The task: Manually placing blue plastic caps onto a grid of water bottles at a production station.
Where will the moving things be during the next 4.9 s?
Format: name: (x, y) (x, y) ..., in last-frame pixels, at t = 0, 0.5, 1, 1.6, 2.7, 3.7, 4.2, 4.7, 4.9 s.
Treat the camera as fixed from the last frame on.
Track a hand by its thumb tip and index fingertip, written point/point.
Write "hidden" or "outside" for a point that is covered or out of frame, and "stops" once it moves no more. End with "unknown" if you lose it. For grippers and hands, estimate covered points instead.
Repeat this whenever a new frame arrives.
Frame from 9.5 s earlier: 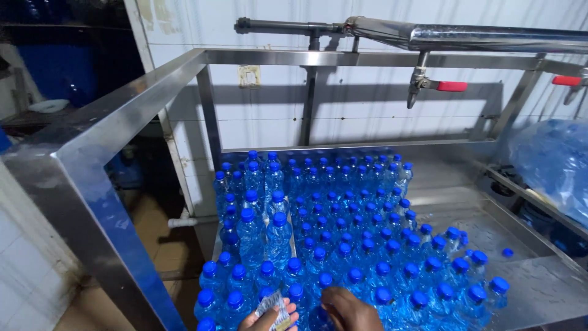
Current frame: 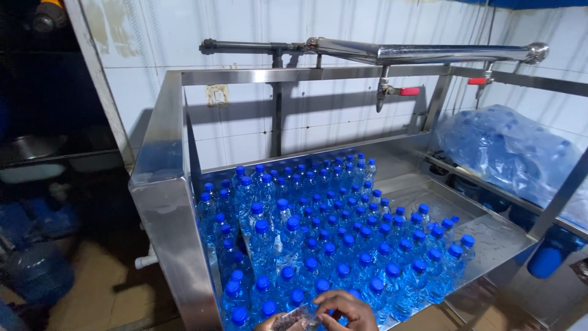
right hand: (316, 314)/(315, 313) (304, 321)/(297, 323) outside/(276, 318) (279, 319)/(282, 320) (265, 303)/(265, 300) outside/(253, 310) outside/(265, 326) outside (268, 322)/(258, 320)

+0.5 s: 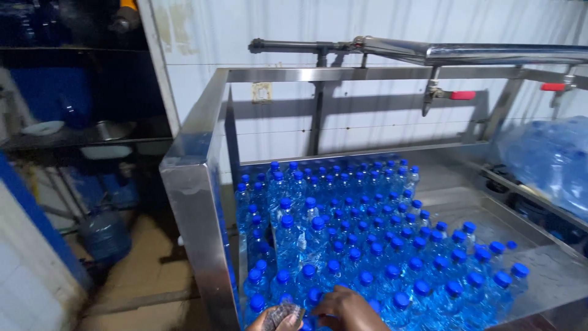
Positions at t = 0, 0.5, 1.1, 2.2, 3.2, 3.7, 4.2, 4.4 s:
stack of clear plastic cap seals: hidden (259, 327) (277, 329) outside outside outside outside outside
right hand: (316, 321)/(309, 321) outside/(289, 313) (290, 314)/(293, 315) (281, 296)/(281, 293) (286, 330)/(267, 300) outside/(275, 318) (292, 328)/outside (279, 315)/(271, 310)

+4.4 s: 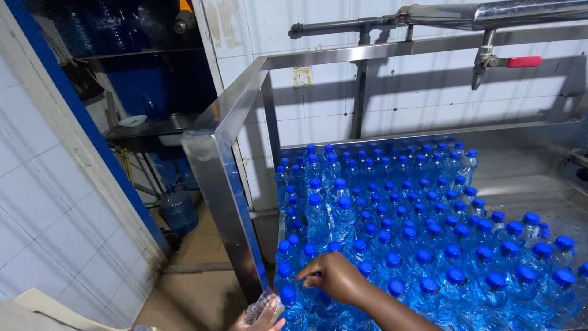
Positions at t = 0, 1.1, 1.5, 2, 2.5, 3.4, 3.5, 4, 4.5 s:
stack of clear plastic cap seals: (263, 307) (271, 302) (279, 296) (270, 305) (271, 303) (290, 277) (292, 286) (298, 300) (302, 293)
clear plastic cap seal: hidden (289, 291) (292, 280) (286, 266) hidden hidden hidden hidden hidden
clear plastic cap seal: hidden hidden hidden hidden hidden (306, 265) (304, 269) (287, 242) hidden
left hand: (274, 294)/(275, 302) (287, 292)/(288, 294) (291, 289)/(293, 294) (280, 292)/(286, 297) (281, 293)/(283, 293) (301, 270)/(302, 266) (302, 279)/(306, 278) (305, 290)/(312, 290) (302, 286)/(314, 286)
right hand: (302, 283)/(295, 278) (290, 302)/(288, 286) (295, 277)/(294, 276) (291, 266)/(285, 263) (283, 293)/(272, 266) (303, 259)/(302, 261) (304, 263)/(305, 264) (293, 242)/(286, 238) (278, 262)/(271, 240)

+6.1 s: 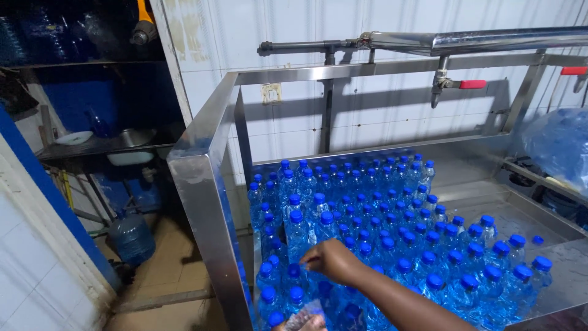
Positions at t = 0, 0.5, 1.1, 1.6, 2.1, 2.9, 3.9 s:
stack of clear plastic cap seals: hidden hidden (287, 301) (288, 252) (305, 236) (296, 241) (286, 247)
clear plastic cap seal: hidden hidden hidden (300, 238) (319, 226) (324, 215) hidden
right hand: (305, 267)/(298, 264) (298, 268)/(294, 265) (297, 287)/(285, 271) (302, 242)/(301, 236) (329, 220)/(317, 221) (319, 211)/(320, 212) (338, 235)/(319, 212)

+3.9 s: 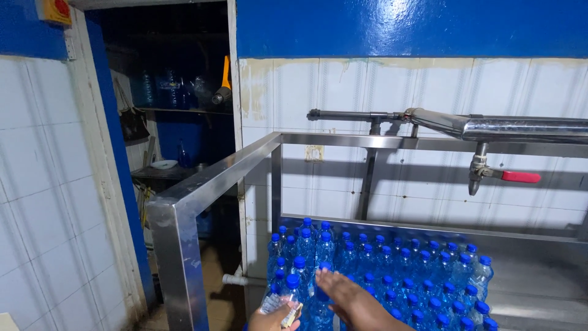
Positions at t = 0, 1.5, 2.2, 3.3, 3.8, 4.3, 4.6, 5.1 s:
stack of clear plastic cap seals: (280, 309) (263, 298) (273, 290) (264, 277) (287, 268) (286, 274) (290, 273) (267, 267)
clear plastic cap seal: hidden hidden hidden hidden hidden (299, 264) (306, 271) (325, 265)
left hand: (290, 300)/(287, 304) (271, 292)/(272, 293) (283, 279)/(287, 278) (272, 271)/(276, 263) (293, 266)/(291, 264) (294, 269)/(292, 269) (297, 267)/(295, 268) (274, 261)/(272, 261)
right hand: (330, 312)/(315, 280) (292, 289)/(282, 274) (295, 268)/(295, 269) (296, 262)/(289, 245) (297, 265)/(299, 265) (304, 262)/(304, 266) (316, 263)/(303, 262) (327, 266)/(322, 261)

